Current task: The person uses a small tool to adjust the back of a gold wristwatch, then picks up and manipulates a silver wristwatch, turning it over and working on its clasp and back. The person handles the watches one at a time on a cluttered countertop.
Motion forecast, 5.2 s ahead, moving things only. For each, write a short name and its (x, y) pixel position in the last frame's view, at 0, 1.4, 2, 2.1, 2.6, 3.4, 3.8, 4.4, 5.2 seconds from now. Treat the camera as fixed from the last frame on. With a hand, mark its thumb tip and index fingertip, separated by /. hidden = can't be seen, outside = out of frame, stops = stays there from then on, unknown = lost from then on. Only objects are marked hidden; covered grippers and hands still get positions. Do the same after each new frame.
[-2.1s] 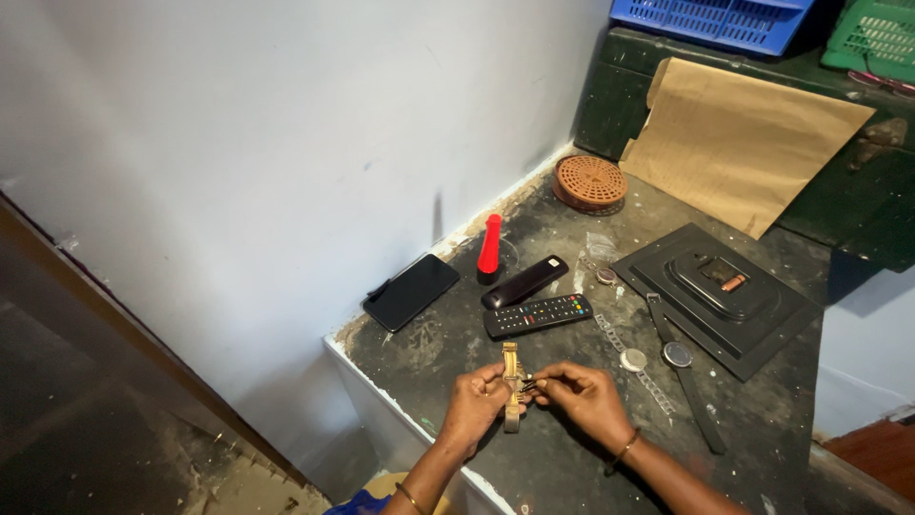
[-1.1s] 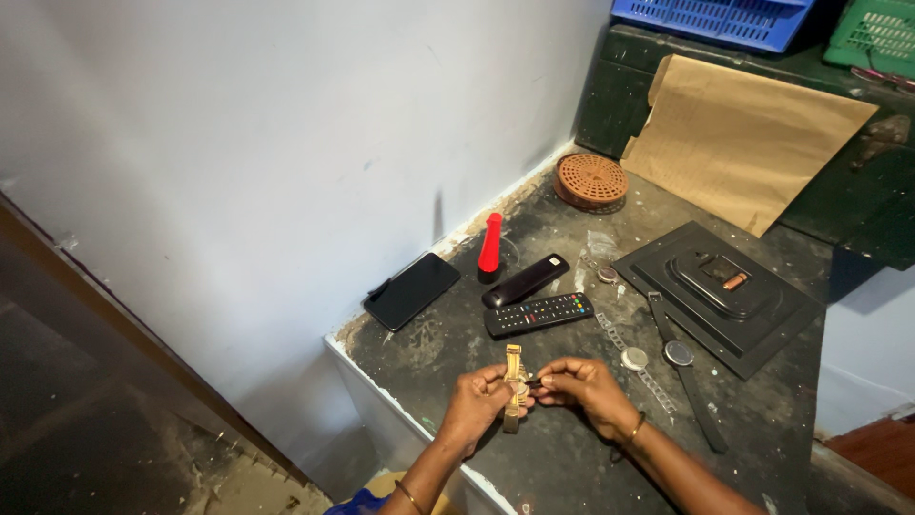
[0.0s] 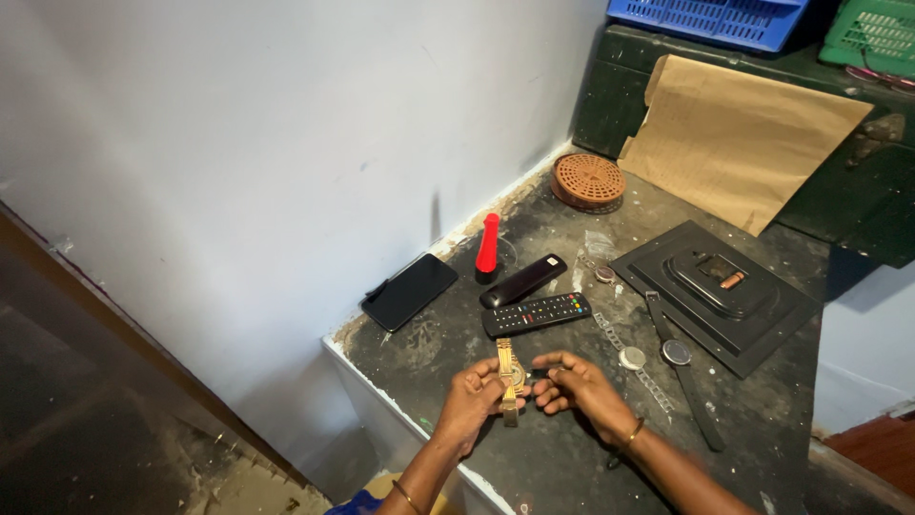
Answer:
gold wristwatch: (510, 378) (515, 379) (537, 388) (550, 380) (643, 312) (639, 331) (638, 332) (632, 323) (631, 322)
left hand: (507, 377)/(514, 362) (512, 381)/(518, 363) (526, 400)/(528, 357) (524, 399)/(526, 357) stops
right hand: (553, 372)/(538, 364) (537, 381)/(534, 368) (538, 389)/(533, 384) (550, 373)/(545, 373) (644, 312)/(639, 308) (644, 319)/(660, 317) (648, 330)/(660, 328) (644, 336)/(650, 326) (649, 342)/(647, 328)

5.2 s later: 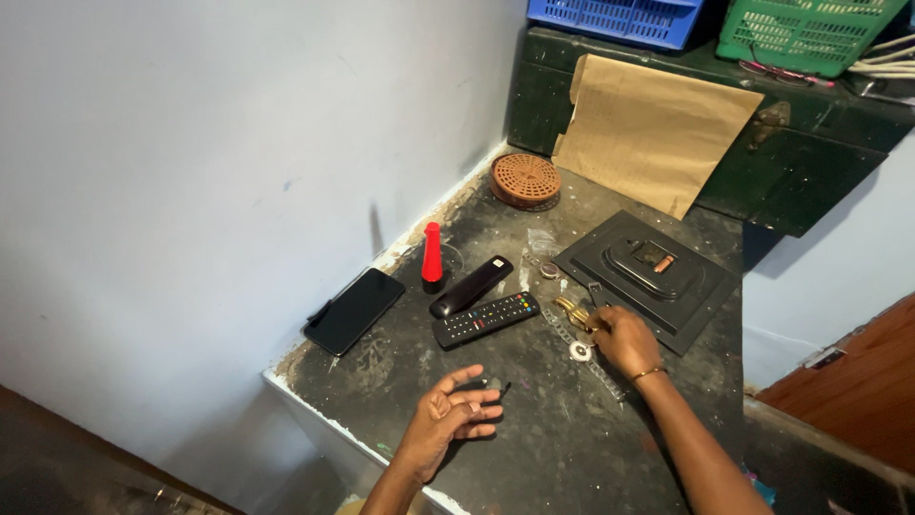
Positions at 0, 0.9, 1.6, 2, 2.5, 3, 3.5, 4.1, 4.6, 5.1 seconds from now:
silver wristwatch with pinkish dial: (549, 269) (549, 269) (549, 269) (549, 269) (549, 269) (549, 269) (546, 267) (546, 262) (505, 355) (506, 396)
right hand: (595, 333)/(592, 320) (587, 340)/(587, 333) (610, 319)/(603, 313) (638, 296)/(631, 287) (615, 304)/(615, 297) (590, 299)/(590, 287) (544, 277)/(545, 260) (545, 272)/(548, 255) (517, 366)/(505, 335) (511, 378)/(491, 379)

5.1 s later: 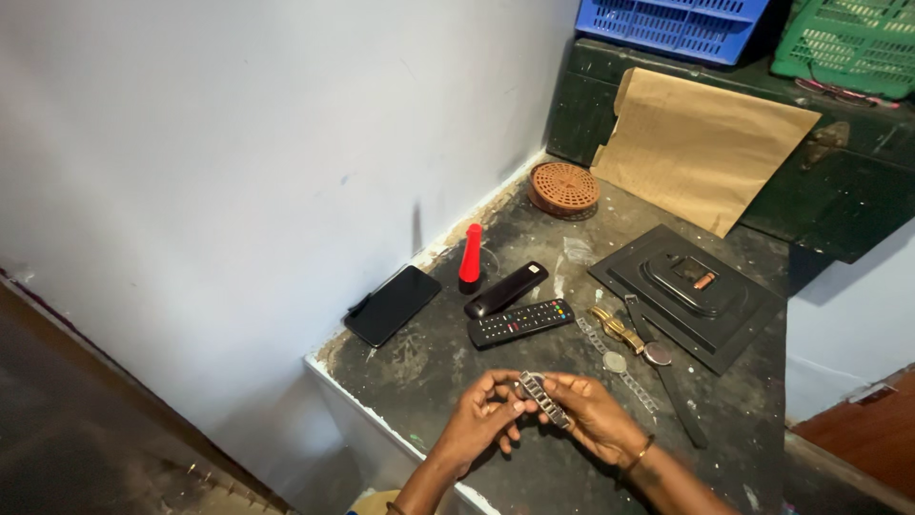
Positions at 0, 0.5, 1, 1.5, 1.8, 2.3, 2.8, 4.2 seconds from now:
silver wristwatch with pinkish dial: (542, 398) (534, 404) (518, 402) (520, 390) (517, 393) (509, 401) (511, 409) (519, 398)
left hand: (520, 403)/(521, 379) (529, 413)/(533, 379) (515, 396)/(516, 398) (498, 381)/(513, 398) (518, 401)/(518, 378) (520, 405)/(520, 396) (508, 390)/(512, 407) (505, 389)/(513, 389)
right hand: (547, 381)/(526, 381) (542, 387)/(535, 394) (528, 413)/(519, 408) (533, 401)/(523, 403) (529, 405)/(519, 407) (523, 417)/(512, 416) (521, 418)/(511, 423) (529, 415)/(525, 382)

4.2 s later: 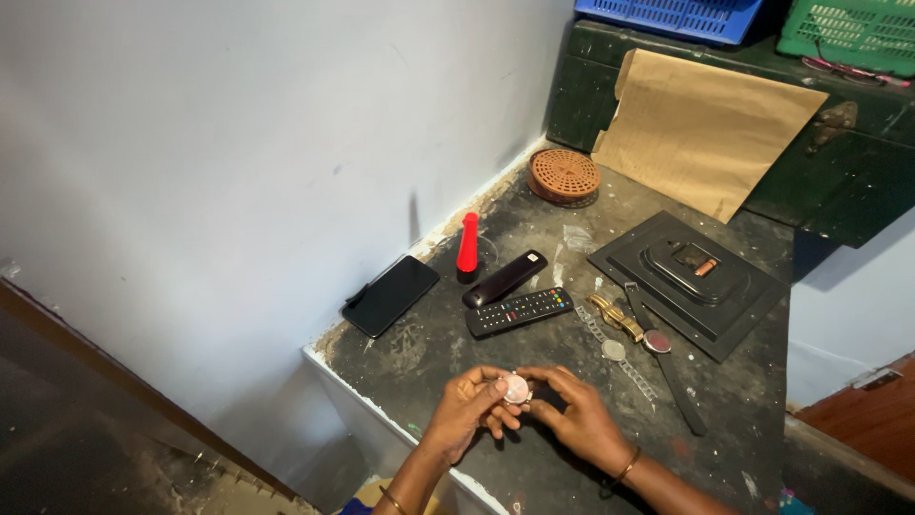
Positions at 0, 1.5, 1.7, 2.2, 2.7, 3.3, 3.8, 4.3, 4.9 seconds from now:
silver wristwatch with pinkish dial: (516, 389) (533, 395) (531, 392) (518, 372) (519, 373) (525, 387) (523, 398) stops
left hand: (502, 380)/(511, 380) (527, 426)/(532, 395) (523, 419)/(532, 387) (507, 404)/(513, 362) (505, 406)/(510, 359) (506, 412)/(516, 368) (521, 416)/(509, 358) (514, 411)/(499, 350) (510, 402)/(519, 371)
right hand: (527, 406)/(523, 373) (540, 375)/(526, 367) (539, 375)/(525, 368) (541, 374)/(528, 363) (536, 380)/(526, 359) (532, 393)/(519, 370) (534, 400)/(528, 382) (530, 395)/(534, 383) (531, 392)/(522, 389)

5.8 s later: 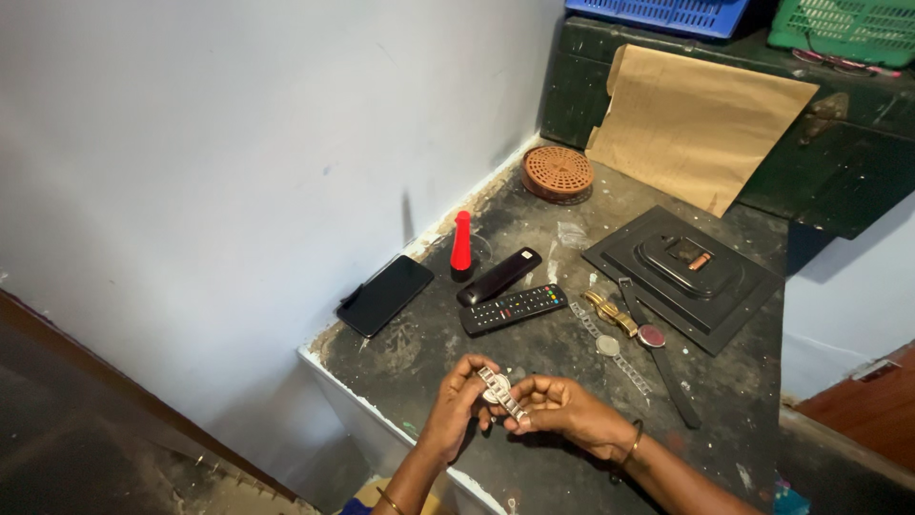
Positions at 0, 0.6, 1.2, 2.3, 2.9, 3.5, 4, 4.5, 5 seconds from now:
silver wristwatch with pinkish dial: (499, 391) (513, 397) (518, 404) (513, 393) (514, 396) (518, 399) stops
left hand: (485, 374)/(496, 372) (510, 407)/(511, 398) (512, 405)/(518, 404) (508, 397)/(509, 399) (510, 396)/(512, 396) (518, 406)/(517, 403) (521, 414)/(521, 406) (515, 406)/(519, 403) (517, 407)/(522, 402)
right hand: (524, 417)/(509, 402) (531, 403)/(518, 393) (528, 402)/(522, 390) (522, 410)/(524, 387) (527, 396)/(521, 393) (528, 405)/(532, 402) (524, 405)/(533, 403) (531, 397)/(527, 398) (531, 398)/(526, 399)

